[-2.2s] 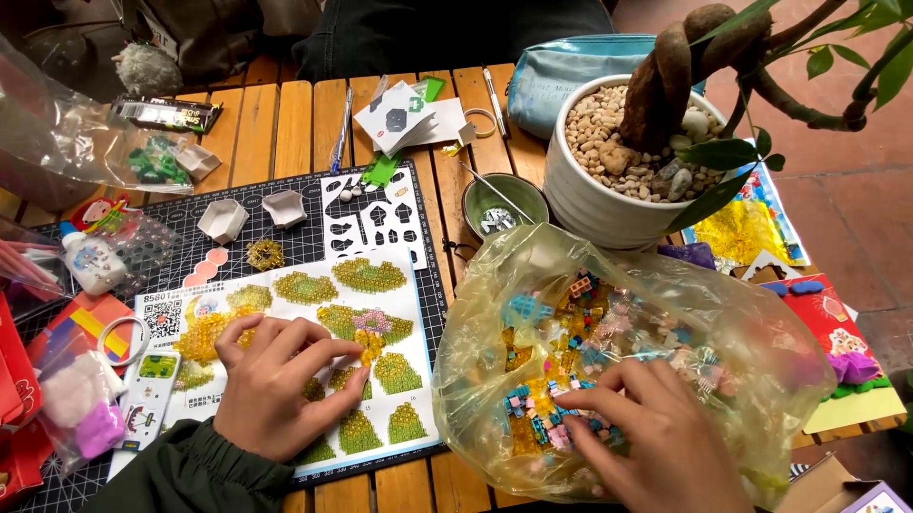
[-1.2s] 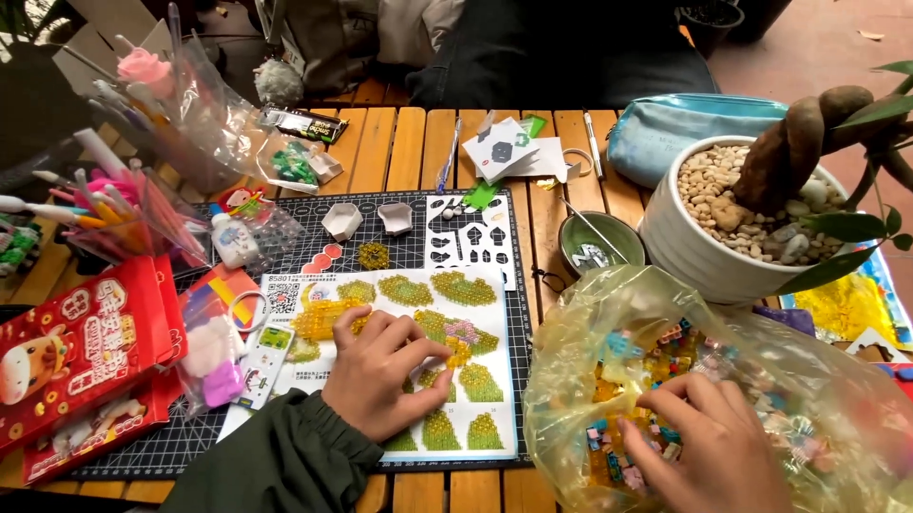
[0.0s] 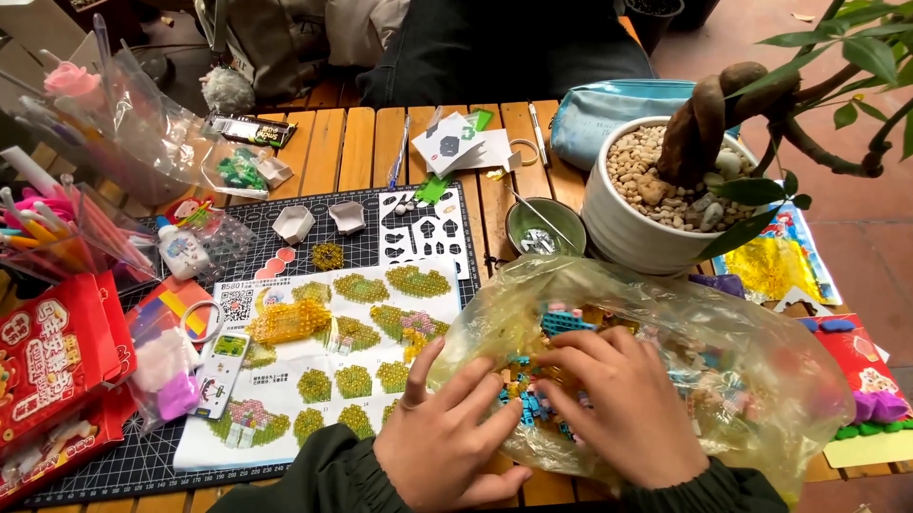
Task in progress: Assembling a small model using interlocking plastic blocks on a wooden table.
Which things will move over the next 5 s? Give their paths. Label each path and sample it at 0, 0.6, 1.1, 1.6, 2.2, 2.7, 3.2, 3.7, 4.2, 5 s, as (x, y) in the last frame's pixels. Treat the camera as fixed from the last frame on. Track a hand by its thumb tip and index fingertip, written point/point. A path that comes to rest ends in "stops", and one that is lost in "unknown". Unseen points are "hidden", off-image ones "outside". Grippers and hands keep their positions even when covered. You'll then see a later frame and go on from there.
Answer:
tiny translucent yellow block: hidden hidden hidden hidden hidden hidden (546, 422) (572, 392) hidden hidden
left hand: (530, 475)/(507, 411) (525, 473)/(506, 410) (525, 471)/(505, 414) (524, 474)/(508, 414) (522, 471)/(506, 414) (520, 469)/(511, 404) (495, 462)/(522, 412) (507, 445)/(529, 413) (513, 434)/(506, 407) (507, 433)/(497, 413)
right hand: (544, 384)/(541, 364) (544, 391)/(546, 367) (543, 394)/(540, 379) (593, 373)/(577, 343) (554, 372)/(563, 361) (542, 362)/(542, 350) (548, 420)/(555, 397) (568, 401)/(576, 381) (554, 377)/(552, 363) (560, 362)/(565, 361)

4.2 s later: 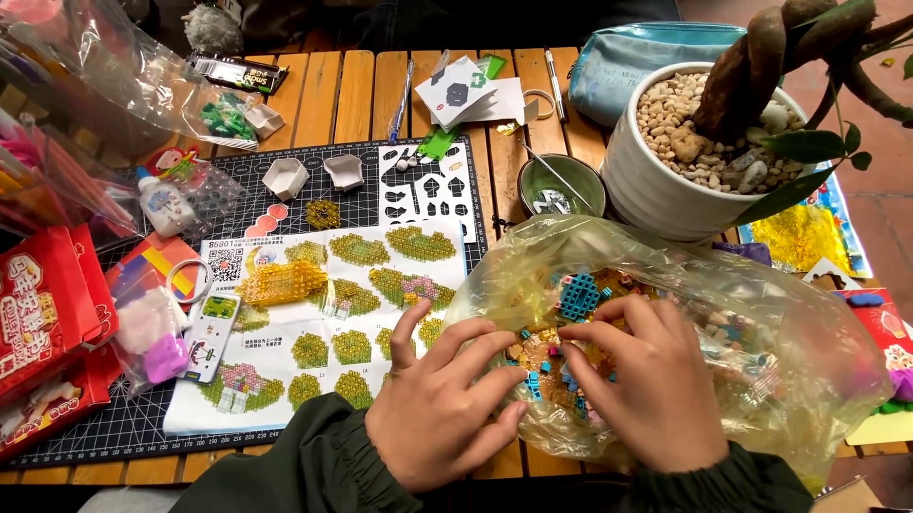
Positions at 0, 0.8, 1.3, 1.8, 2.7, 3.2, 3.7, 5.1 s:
small translucent yellow block assembly: (417, 308) (417, 308) (417, 308) (417, 308) (417, 308) (412, 314) (413, 312) (404, 324)
tiny translucent yellow block: hidden hidden (593, 354) (601, 378) (330, 345) (362, 337) (390, 330) (391, 327)
left hand: (525, 406)/(516, 378) (519, 405)/(507, 385) (518, 404)/(510, 382) (522, 403)/(519, 378) (342, 351)/(331, 341) (369, 328)/(362, 331) (388, 334)/(388, 323) (389, 329)/(384, 323)
right hand: (568, 348)/(566, 332) (574, 332)/(578, 330) (610, 351)/(573, 348) (616, 373)/(576, 369) (419, 333)/(411, 286) (416, 328)/(415, 291) (418, 320)/(420, 290) (407, 331)/(404, 316)

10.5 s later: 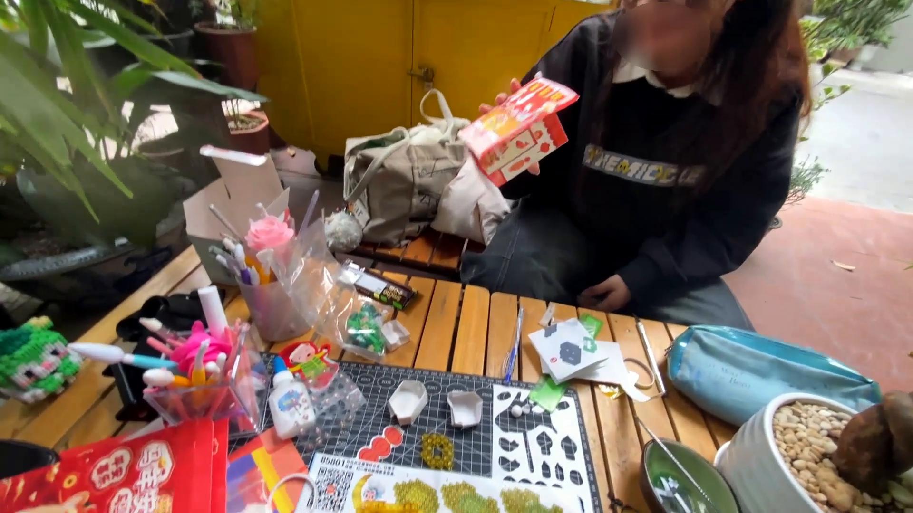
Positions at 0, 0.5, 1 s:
right hand: (553, 501)/(558, 504) outside outside

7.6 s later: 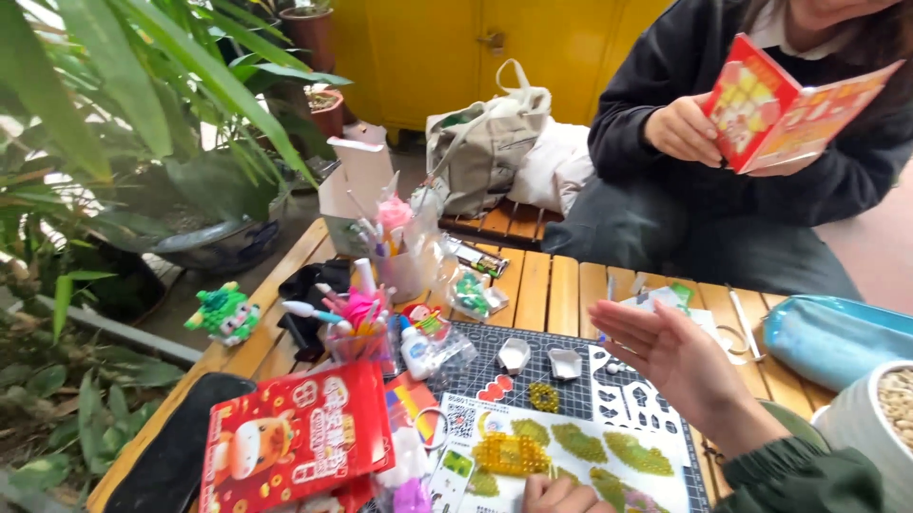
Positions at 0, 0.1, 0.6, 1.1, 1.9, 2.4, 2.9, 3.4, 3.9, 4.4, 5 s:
red card decorated with purple, blue and green clay: hidden hidden hidden outside outside (709, 356) (594, 266) (622, 316) (634, 299) (620, 283) (573, 294)
left hand: outside outside outside/(614, 502) outside outside/(606, 506) outside outside outside/(595, 511) outside/(596, 512) outside outside
right hand: (656, 297)/(597, 308) (690, 324)/(627, 325) outside/(448, 493) outside outside (738, 455)/(745, 454) (622, 314)/(623, 320) (641, 375)/(648, 382) (649, 357)/(647, 357) (629, 332)/(627, 324) (624, 312)/(626, 312)

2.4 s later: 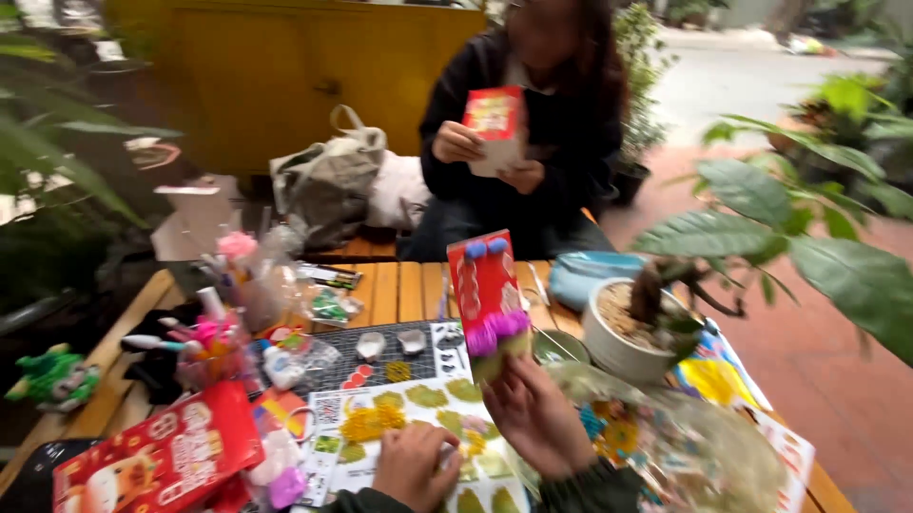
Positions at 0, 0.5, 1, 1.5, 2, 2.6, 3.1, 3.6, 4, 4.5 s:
red card decorated with purple, blue and green clay: (489, 302) (417, 261) (449, 296) (457, 282) (449, 274) (420, 292) stops
small translucent yellow block assembly: (472, 443) (472, 443) (472, 443) (472, 443) (472, 443) (472, 443) (472, 443) (473, 456) stops
right hand: (511, 359)/(515, 357) (438, 290)/(439, 294) (463, 333)/(468, 337) (466, 319)/(464, 319) (452, 305)/(452, 301) (441, 289)/(446, 290) (497, 458)/(477, 451) (480, 456)/(472, 436) (472, 452)/(466, 436) (469, 449)/(470, 439)

